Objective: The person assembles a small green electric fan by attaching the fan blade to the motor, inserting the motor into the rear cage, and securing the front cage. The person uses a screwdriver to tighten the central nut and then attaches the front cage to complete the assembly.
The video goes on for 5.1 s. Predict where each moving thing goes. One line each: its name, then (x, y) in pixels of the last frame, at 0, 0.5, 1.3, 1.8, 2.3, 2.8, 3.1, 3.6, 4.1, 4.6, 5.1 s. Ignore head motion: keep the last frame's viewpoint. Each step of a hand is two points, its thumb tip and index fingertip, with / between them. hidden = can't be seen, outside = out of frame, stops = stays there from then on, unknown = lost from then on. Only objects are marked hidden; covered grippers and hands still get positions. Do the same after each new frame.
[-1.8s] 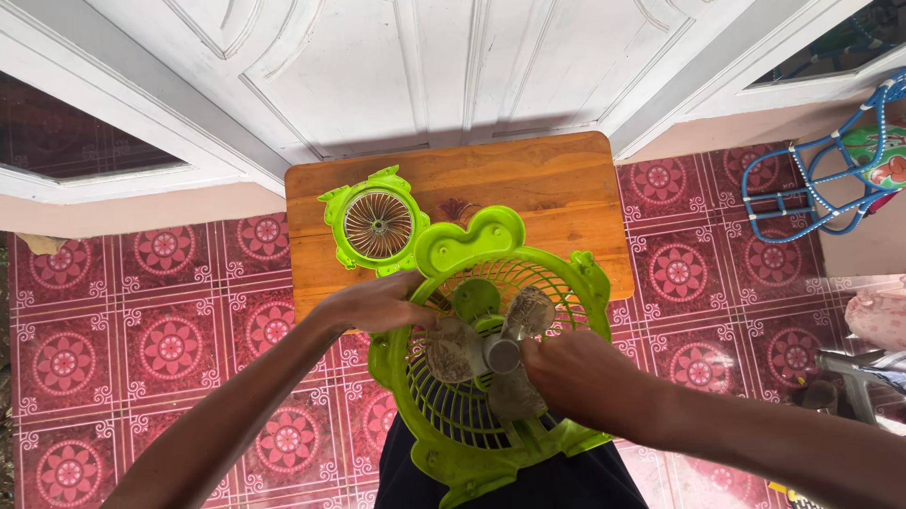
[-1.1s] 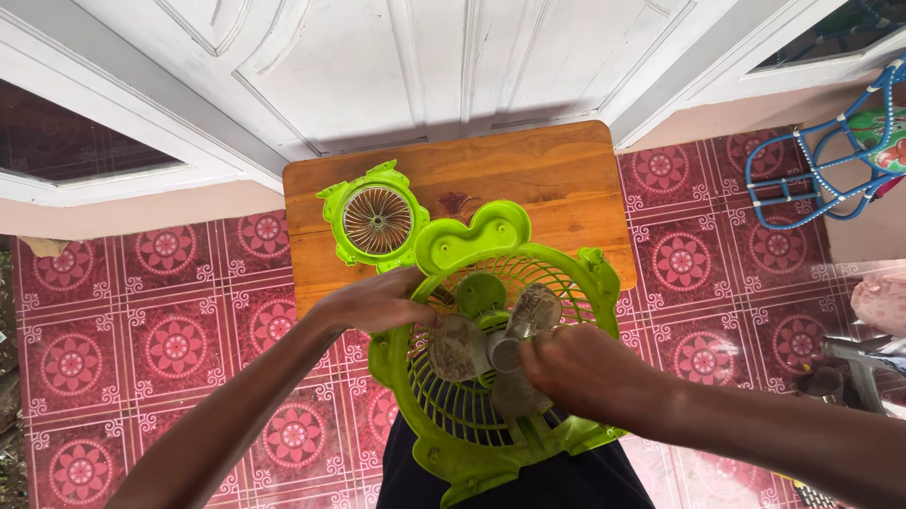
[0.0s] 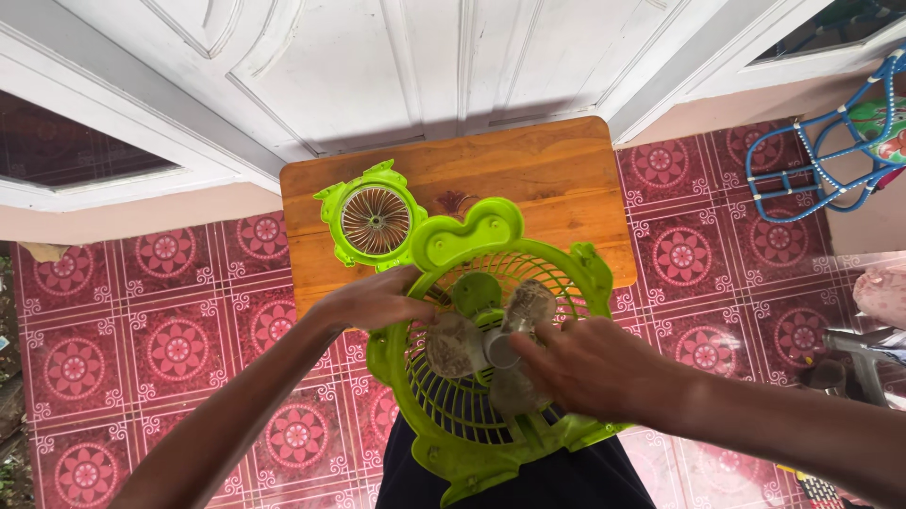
right hand: (531, 372)/(533, 344) (548, 367)/(537, 334) (560, 378)/(544, 369) (544, 380)/(551, 362) (567, 372)/(544, 360) (559, 370)/(551, 359) (536, 379)/(563, 360) (558, 368)/(540, 354) (554, 397)/(514, 364) (552, 403)/(506, 366) (551, 399)/(504, 368)

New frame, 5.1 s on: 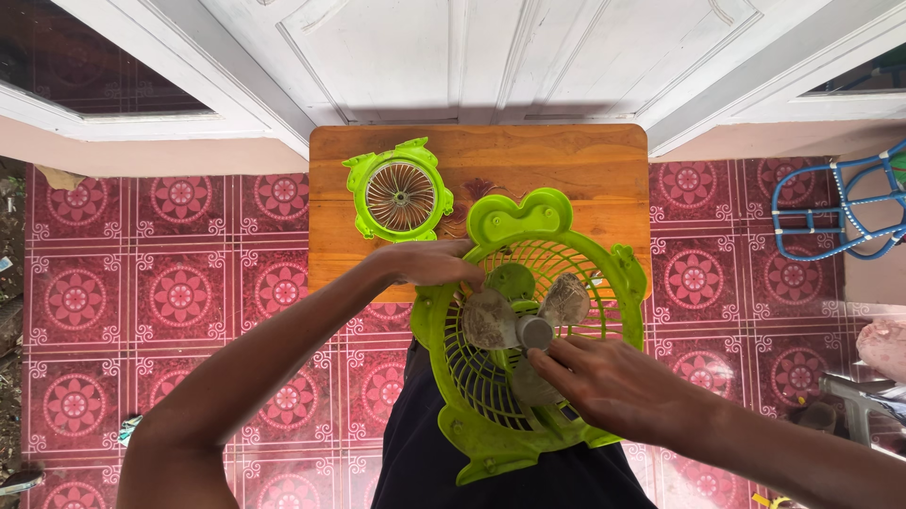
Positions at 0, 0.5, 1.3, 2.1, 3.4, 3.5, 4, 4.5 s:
right hand: (578, 385)/(536, 347) (552, 369)/(552, 357) (540, 374)/(540, 339) (558, 360)/(537, 345) (535, 360)/(548, 344) (525, 362)/(540, 347) (554, 374)/(547, 358) (564, 326)/(563, 324)

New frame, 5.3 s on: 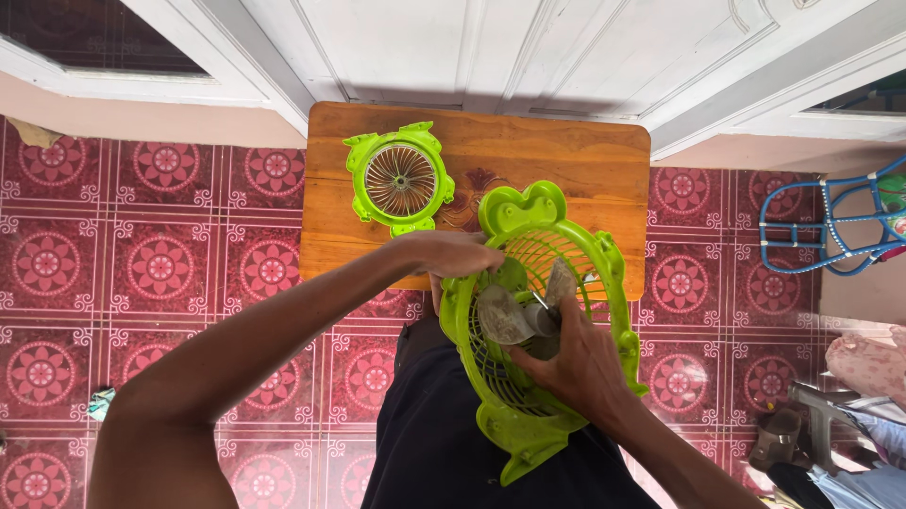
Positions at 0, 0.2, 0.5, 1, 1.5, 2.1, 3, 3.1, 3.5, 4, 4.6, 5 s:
black-handled screwdriver: (551, 312) (550, 310) (550, 313) (570, 364) hidden hidden hidden hidden hidden hidden hidden hidden
left hand: (502, 264)/(500, 252) (503, 265)/(504, 248) (500, 268)/(495, 260) (487, 275)/(485, 273) (485, 274)/(478, 278) (490, 274)/(486, 281) (488, 285)/(482, 279) (487, 282)/(483, 274) (507, 283)/(500, 273) (491, 277)/(482, 277) (507, 280)/(488, 274) (502, 285)/(493, 283)
right hand: (511, 350)/(557, 300) (509, 350)/(554, 309) (503, 357)/(556, 317) (575, 379)/(575, 357) (559, 369)/(565, 346) (567, 370)/(558, 353) (558, 384)/(552, 347) (579, 379)/(557, 352) (562, 376)/(553, 358) (561, 375)/(552, 354) (543, 357)/(558, 356) (574, 372)/(557, 354)

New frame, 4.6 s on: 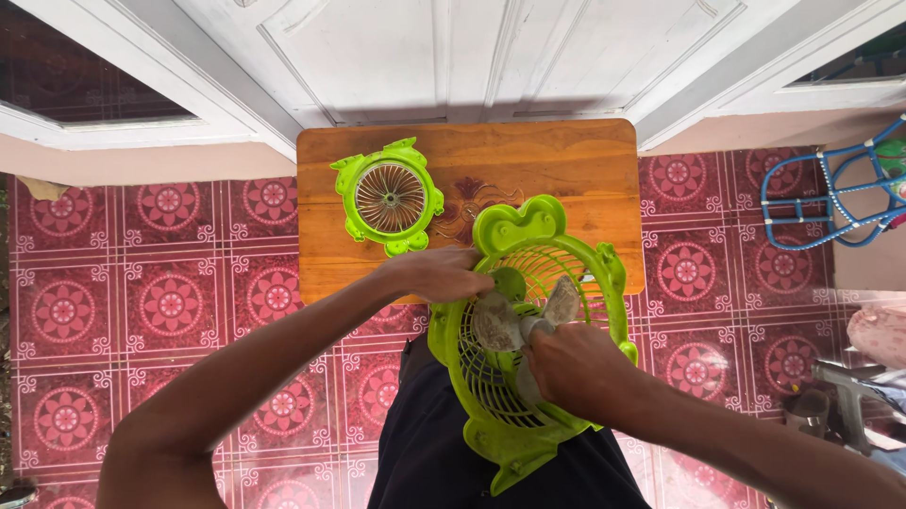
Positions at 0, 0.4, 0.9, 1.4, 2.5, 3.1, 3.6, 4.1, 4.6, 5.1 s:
green frog-shaped fan body with grey blades: (531, 334) (530, 332) (535, 333) (535, 334) (520, 322) (519, 322) (532, 326) (528, 316) (525, 315) (518, 317)
black-handled screwdriver: hidden hidden hidden hidden (564, 321) (558, 303) (567, 316) (536, 306) (533, 303) (532, 295)
left hand: (487, 285)/(472, 281) (483, 290)/(478, 289) (489, 292)/(482, 287) (492, 281)/(480, 278) (460, 279)/(465, 282) (457, 278)/(461, 278) (462, 268)/(469, 258) (473, 262)/(476, 248) (470, 263)/(472, 253) (472, 262)/(471, 260)
right hand: (529, 357)/(544, 354) (558, 369)/(540, 352) (528, 352)/(540, 349) (543, 376)/(535, 364) (548, 377)/(558, 328) (545, 337)/(566, 324) (569, 339)/(573, 319) (500, 353)/(546, 316) (498, 358)/(543, 312) (499, 360)/(538, 303)

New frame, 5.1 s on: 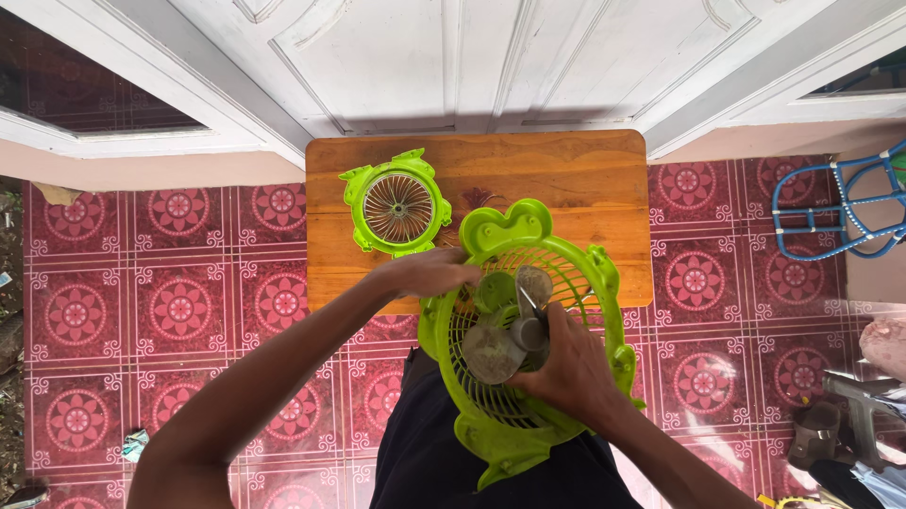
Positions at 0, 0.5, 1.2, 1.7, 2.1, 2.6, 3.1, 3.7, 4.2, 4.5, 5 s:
green frog-shaped fan body with grey blades: (525, 335) (524, 332) (524, 330) (523, 330) (524, 334) (528, 334) (532, 338) (514, 314) (505, 314) (521, 317) (531, 313)
black-handled screwdriver: (539, 314) (537, 300) (548, 303) (574, 303) (566, 296) (604, 274) (607, 276) (609, 277) (608, 300) (611, 305) (552, 256)
left hand: (479, 277)/(478, 274) (484, 269)/(482, 271) (475, 272)/(477, 267) (465, 271)/(474, 261) (465, 273)/(474, 253) (470, 273)/(471, 253) (487, 279)/(490, 260) (460, 328)/(451, 296) (450, 332)/(448, 312) (461, 340)/(460, 327) (463, 351)/(462, 333)
right hand: (505, 379)/(546, 322) (502, 363)/(540, 307) (540, 354)/(558, 316) (549, 333)/(567, 319) (571, 312)/(577, 296) (580, 287)/(586, 257) (600, 339)/(606, 316) (575, 328)/(582, 310) (587, 321)/(589, 293) (598, 307)/(594, 284) (561, 281)/(542, 234)

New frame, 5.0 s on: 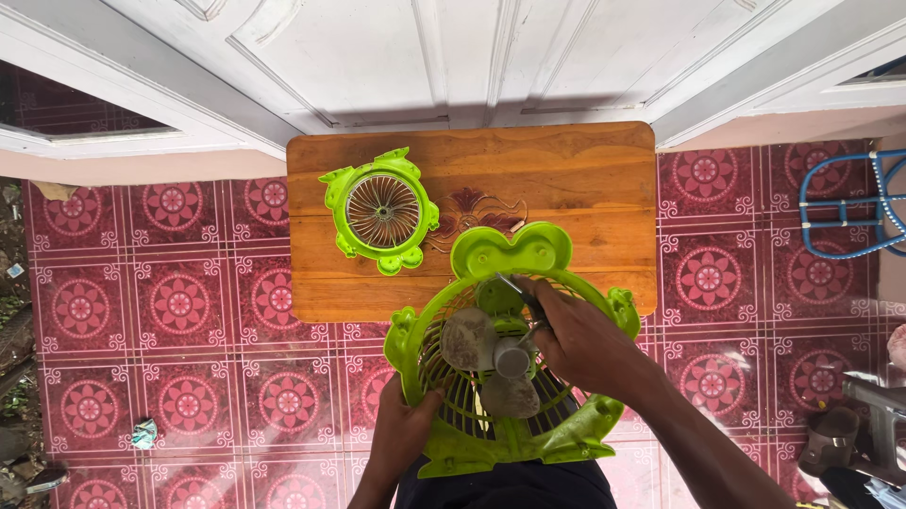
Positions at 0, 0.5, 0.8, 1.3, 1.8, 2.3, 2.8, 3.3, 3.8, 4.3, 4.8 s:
green frog-shaped fan body with grey blades: (510, 358) (508, 361) (507, 362) (502, 359) (500, 359) (500, 359) (499, 358) (422, 355) (392, 351) (386, 346) (399, 325)
black-handled screwdriver: (531, 303) (532, 299) (530, 303) (527, 303) (520, 304) (517, 308) (511, 300) (683, 235) (570, 294) (476, 294) hidden
left hand: (439, 390)/(440, 369) (437, 396)/(436, 378) (437, 397)/(441, 377) (432, 398)/(437, 371) (434, 399)/(436, 374) (432, 399)/(435, 377) (431, 399)/(437, 371) (370, 397)/(358, 355) (353, 385)/(344, 351) (353, 381)/(340, 351) (359, 354)/(350, 328)
right hand: (539, 332)/(521, 277) (543, 340)/(520, 273) (541, 340)/(516, 280) (537, 340)/(535, 296) (532, 343)/(524, 295) (533, 340)/(497, 272) (529, 336)/(502, 277) (684, 238)/(659, 262) (556, 290)/(564, 301) (464, 300)/(472, 299) (432, 296)/(436, 296)

